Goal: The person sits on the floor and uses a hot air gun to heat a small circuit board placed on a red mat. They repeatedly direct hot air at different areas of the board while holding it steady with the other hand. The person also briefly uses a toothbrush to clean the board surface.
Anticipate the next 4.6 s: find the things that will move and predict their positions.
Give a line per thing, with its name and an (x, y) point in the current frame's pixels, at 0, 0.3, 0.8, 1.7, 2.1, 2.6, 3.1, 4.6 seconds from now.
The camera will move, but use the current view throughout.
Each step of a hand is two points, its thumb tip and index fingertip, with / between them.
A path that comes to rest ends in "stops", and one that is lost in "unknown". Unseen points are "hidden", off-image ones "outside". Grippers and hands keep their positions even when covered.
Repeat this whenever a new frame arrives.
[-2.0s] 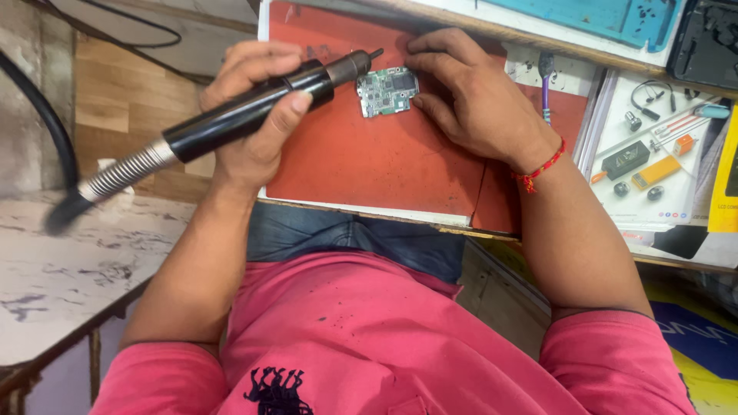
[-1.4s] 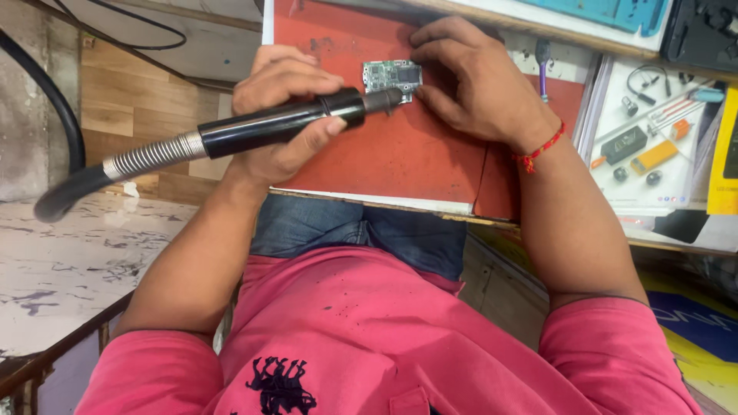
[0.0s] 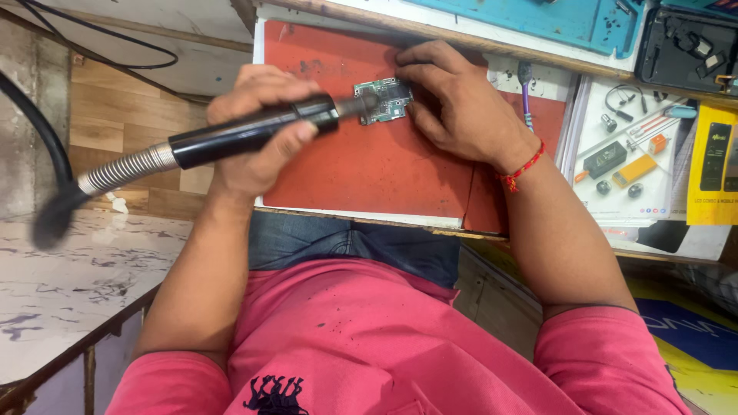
black hot air gun: (249, 131) (268, 146) (258, 136) (273, 145) (272, 140) (270, 133) (267, 135) (268, 141)
left hand: (319, 126)/(309, 92) (337, 157)/(327, 115) (329, 139)/(317, 101) (338, 139)/(322, 96) (340, 151)/(329, 107) (343, 142)/(326, 102) (331, 126)/(315, 88) (333, 139)/(321, 105)

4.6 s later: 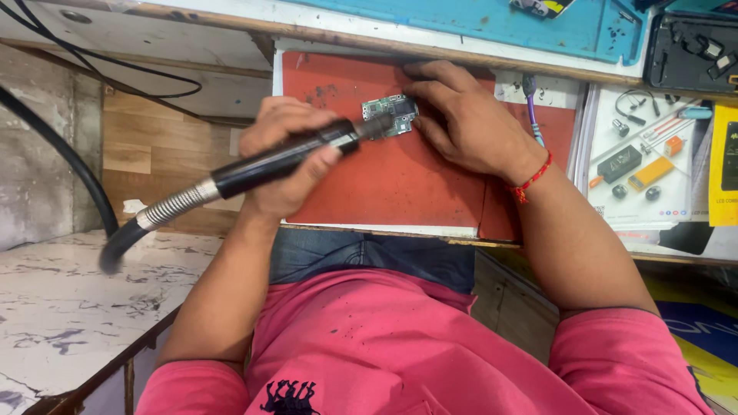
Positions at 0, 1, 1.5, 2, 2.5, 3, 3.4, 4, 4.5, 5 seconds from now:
black hot air gun: (281, 160) (273, 157) (268, 140) (274, 147) (272, 149) (291, 142) (287, 158) (275, 153) (275, 149) (280, 159)
left hand: (341, 155)/(329, 125) (327, 143)/(318, 112) (315, 119)/(308, 95) (317, 125)/(309, 103) (320, 131)/(311, 105) (339, 130)/(327, 100) (343, 157)/(331, 129) (330, 134)/(317, 106) (329, 134)/(316, 106) (335, 143)/(322, 112)
right hand: (420, 124)/(409, 90) (423, 121)/(410, 87) (424, 119)/(413, 81) (423, 121)/(416, 86) (427, 137)/(429, 125) (401, 339)/(400, 327) (443, 153)/(440, 124) (415, 119)/(409, 85) stops

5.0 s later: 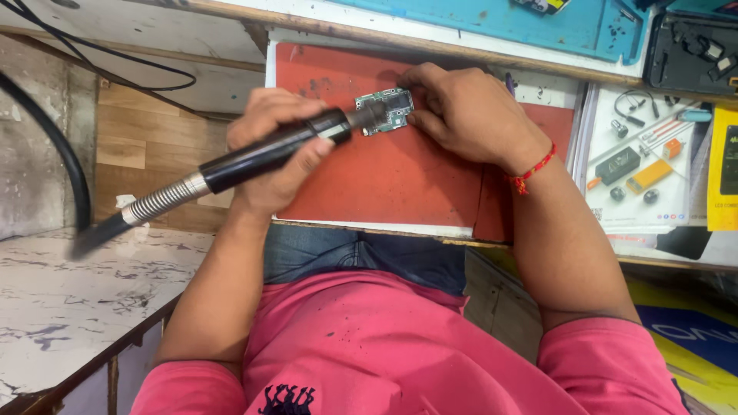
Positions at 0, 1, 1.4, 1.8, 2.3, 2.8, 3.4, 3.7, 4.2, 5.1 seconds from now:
black hot air gun: (272, 152) (266, 143) (279, 158) (264, 147) (263, 137) (272, 141) (271, 155) (259, 143) (262, 139) (275, 140)
left hand: (330, 136)/(316, 102) (330, 130)/(311, 98) (338, 158)/(326, 124) (323, 131)/(311, 103) (319, 121)/(306, 92) (332, 131)/(317, 101) (333, 153)/(319, 112) (320, 127)/(304, 91) (310, 121)/(301, 97) (331, 127)/(314, 95)

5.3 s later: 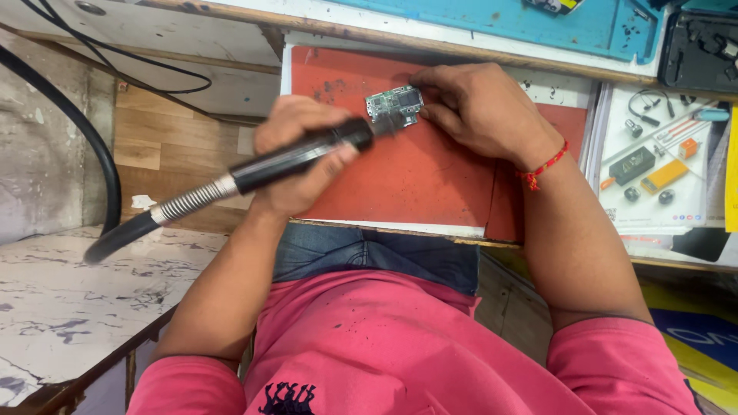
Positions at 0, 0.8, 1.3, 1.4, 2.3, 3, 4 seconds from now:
black hot air gun: (297, 157) (281, 147) (289, 136) (296, 166) (288, 149) (305, 149) (287, 152)
left hand: (354, 154)/(340, 121) (329, 127)/(311, 96) (332, 132)/(318, 103) (361, 156)/(350, 120) (343, 138)/(329, 106) (356, 143)/(341, 111) (343, 122)/(329, 101)
right hand: (423, 109)/(412, 76) (425, 108)/(417, 72) (430, 106)/(418, 74) (424, 108)/(408, 72) outside (429, 114)/(422, 76) (424, 106)/(418, 74)

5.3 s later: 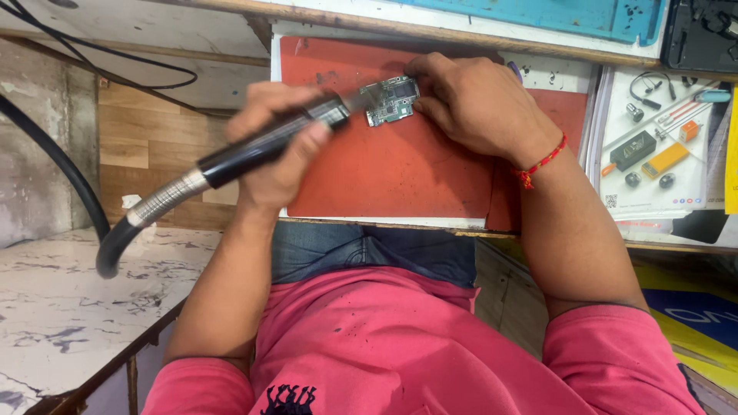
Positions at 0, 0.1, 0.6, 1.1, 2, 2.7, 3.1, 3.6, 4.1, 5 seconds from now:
black hot air gun: (270, 143) (293, 160) (283, 152) (264, 139) (296, 155) (299, 153) (284, 139) (291, 137) (300, 147) (291, 158)
left hand: (324, 128)/(313, 99) (350, 158)/(337, 123) (336, 139)/(318, 109) (318, 121)/(297, 97) (355, 157)/(341, 121) (358, 154)/(343, 115) (341, 124)/(319, 90) (348, 130)/(325, 94) (362, 152)/(344, 108) (350, 156)/(332, 116)

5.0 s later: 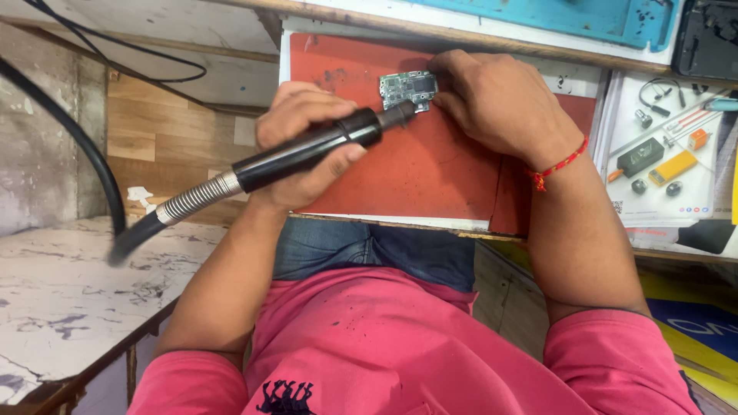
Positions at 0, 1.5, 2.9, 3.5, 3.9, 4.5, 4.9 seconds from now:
black hot air gun: (304, 151) (284, 141) (297, 139) (286, 134) (295, 149) (277, 135) (298, 152)
left hand: (363, 152)/(347, 111) (343, 124)/(331, 103) (358, 133)/(339, 103) (336, 116)/(318, 84) (355, 143)/(343, 107) (329, 110)/(312, 83) (360, 154)/(345, 119)

